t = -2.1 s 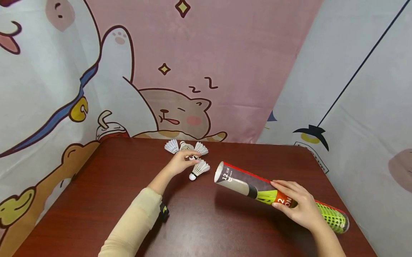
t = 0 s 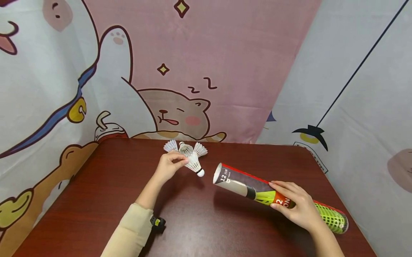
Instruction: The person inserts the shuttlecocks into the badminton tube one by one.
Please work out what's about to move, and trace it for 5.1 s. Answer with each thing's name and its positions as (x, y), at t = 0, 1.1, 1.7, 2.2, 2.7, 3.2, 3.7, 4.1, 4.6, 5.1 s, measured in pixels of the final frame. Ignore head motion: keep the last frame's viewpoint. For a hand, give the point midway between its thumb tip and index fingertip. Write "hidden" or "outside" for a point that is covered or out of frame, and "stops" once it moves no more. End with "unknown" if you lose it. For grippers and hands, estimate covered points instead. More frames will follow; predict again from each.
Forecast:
white shuttlecock: (194, 164) (212, 167) (215, 171) hidden hidden hidden hidden hidden hidden hidden
left hand: (192, 162) (210, 171) (218, 178) (221, 181) (208, 167) (180, 147) (172, 141) (171, 145) (169, 147) (171, 143)

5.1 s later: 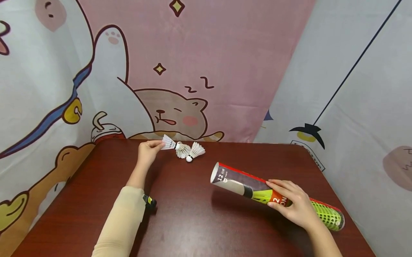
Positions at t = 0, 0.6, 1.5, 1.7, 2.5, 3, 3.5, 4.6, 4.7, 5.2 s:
white shuttlecock: (169, 143) (182, 151) (209, 171) (210, 173) hidden hidden hidden hidden hidden hidden
left hand: (168, 143) (179, 153) (208, 176) (213, 179) (218, 183) (209, 173) (188, 151) (182, 148) (182, 148) (178, 148)

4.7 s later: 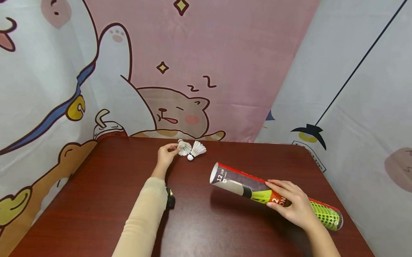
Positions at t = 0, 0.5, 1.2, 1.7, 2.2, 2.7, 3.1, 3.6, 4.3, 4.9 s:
white shuttlecock: (183, 148) (182, 147) (176, 144) (181, 143) (187, 154) (198, 170) (204, 175) (206, 176) (209, 178) hidden
left hand: (183, 147) (179, 147) (172, 142) (176, 141) (182, 150) (195, 165) (203, 169) (209, 171) (216, 172) (218, 175)

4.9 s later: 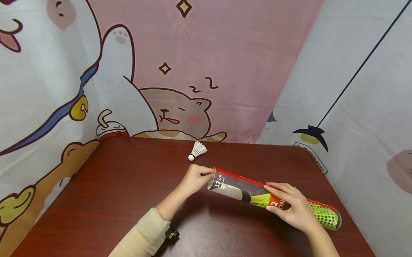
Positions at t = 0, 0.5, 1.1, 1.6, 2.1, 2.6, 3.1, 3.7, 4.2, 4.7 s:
white shuttlecock: (198, 150) (198, 150) (198, 150) (198, 150) (198, 150) (197, 152) (196, 155) (192, 157) (197, 150) (200, 150)
left hand: (220, 176) (218, 174) (220, 169) (206, 145) (204, 142) (202, 145) (198, 148) (195, 151) stops

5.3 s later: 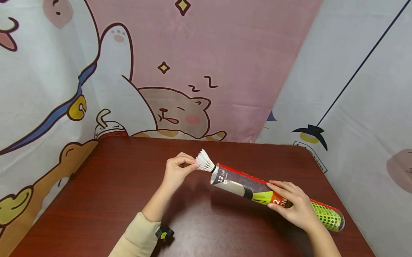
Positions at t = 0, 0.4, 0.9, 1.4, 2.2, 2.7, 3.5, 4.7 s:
badminton tube: (277, 197) (278, 198) (279, 198) (278, 199) (275, 199) (276, 196) (288, 193) (297, 195)
white shuttlecock: (205, 162) (212, 168) (214, 170) (214, 170) hidden hidden hidden hidden
left hand: (202, 165) (211, 173) (218, 179) (218, 181) (220, 182) (213, 177) (184, 166) (160, 165)
right hand: (273, 196) (273, 196) (272, 197) (270, 198) (270, 197) (271, 195) (280, 188) (284, 184)

